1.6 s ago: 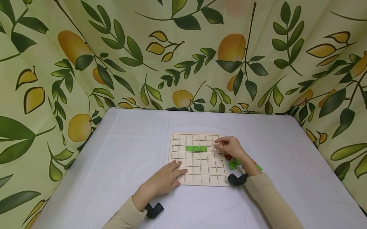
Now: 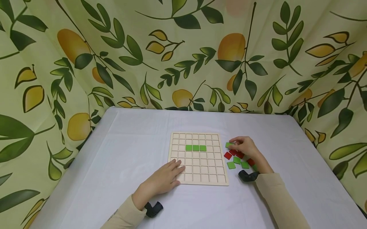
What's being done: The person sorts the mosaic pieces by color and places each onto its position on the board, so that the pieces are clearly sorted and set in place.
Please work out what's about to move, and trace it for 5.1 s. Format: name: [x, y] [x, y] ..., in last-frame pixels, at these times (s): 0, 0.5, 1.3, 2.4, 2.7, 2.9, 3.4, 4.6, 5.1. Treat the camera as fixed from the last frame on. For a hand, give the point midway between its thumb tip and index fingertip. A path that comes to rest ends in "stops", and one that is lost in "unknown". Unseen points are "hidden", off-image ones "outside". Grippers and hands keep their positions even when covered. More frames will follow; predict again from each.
green square tile: [229, 145] [229, 144] [229, 143] [228, 143] [226, 143] [224, 144] [222, 144] [216, 146] [213, 147]
right hand: [232, 145] [231, 144] [233, 144] [232, 144] [230, 144] [229, 145] [226, 146] [220, 148] [217, 148]

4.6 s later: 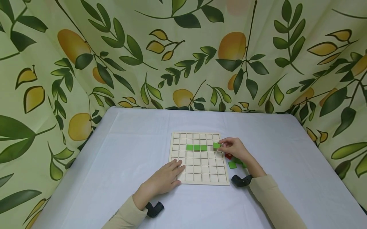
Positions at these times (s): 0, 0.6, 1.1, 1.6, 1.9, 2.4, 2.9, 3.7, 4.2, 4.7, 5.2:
right hand: [221, 148] [218, 148] [216, 149] [215, 149] [215, 149] [215, 149] [214, 149] [223, 147] [233, 149] [237, 154] [234, 157]

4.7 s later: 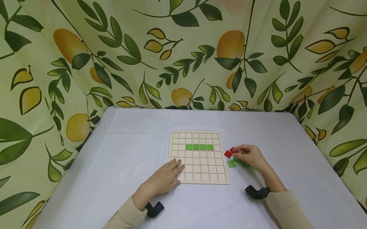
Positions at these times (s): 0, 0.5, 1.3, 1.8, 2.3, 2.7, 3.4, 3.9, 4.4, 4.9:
red square tile: [228, 154] [228, 154] [228, 154] [228, 153] [225, 150] [221, 150] [213, 151] [209, 151] [205, 152] [201, 152]
right hand: [236, 153] [233, 156] [233, 157] [233, 156] [231, 153] [226, 152] [218, 153] [213, 154] [209, 155] [205, 155]

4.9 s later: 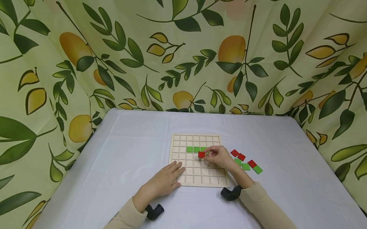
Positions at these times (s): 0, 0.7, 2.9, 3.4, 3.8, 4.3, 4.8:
red square tile: [201, 155] [196, 156] [190, 156] stops
right hand: [206, 158] [199, 159] [192, 157] [193, 158] [195, 160] [204, 163] [220, 163]

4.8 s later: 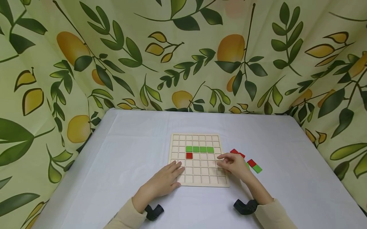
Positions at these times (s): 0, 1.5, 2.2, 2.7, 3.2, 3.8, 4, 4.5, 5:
red square tile: [252, 163] [252, 163] [251, 162] [249, 158] [249, 158] [249, 158] [249, 156] [243, 155] [236, 155]
right hand: [220, 163] [255, 161] [255, 164] [253, 161] [255, 160] [255, 161] [255, 160] [249, 157] [240, 157]

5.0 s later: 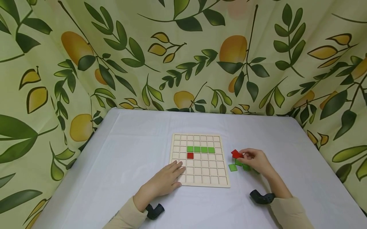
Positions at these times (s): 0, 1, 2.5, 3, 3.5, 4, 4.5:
red square tile: [237, 155] [219, 156] [201, 157] [198, 156] stops
right hand: [241, 158] [223, 159] [205, 160] [202, 159] stops

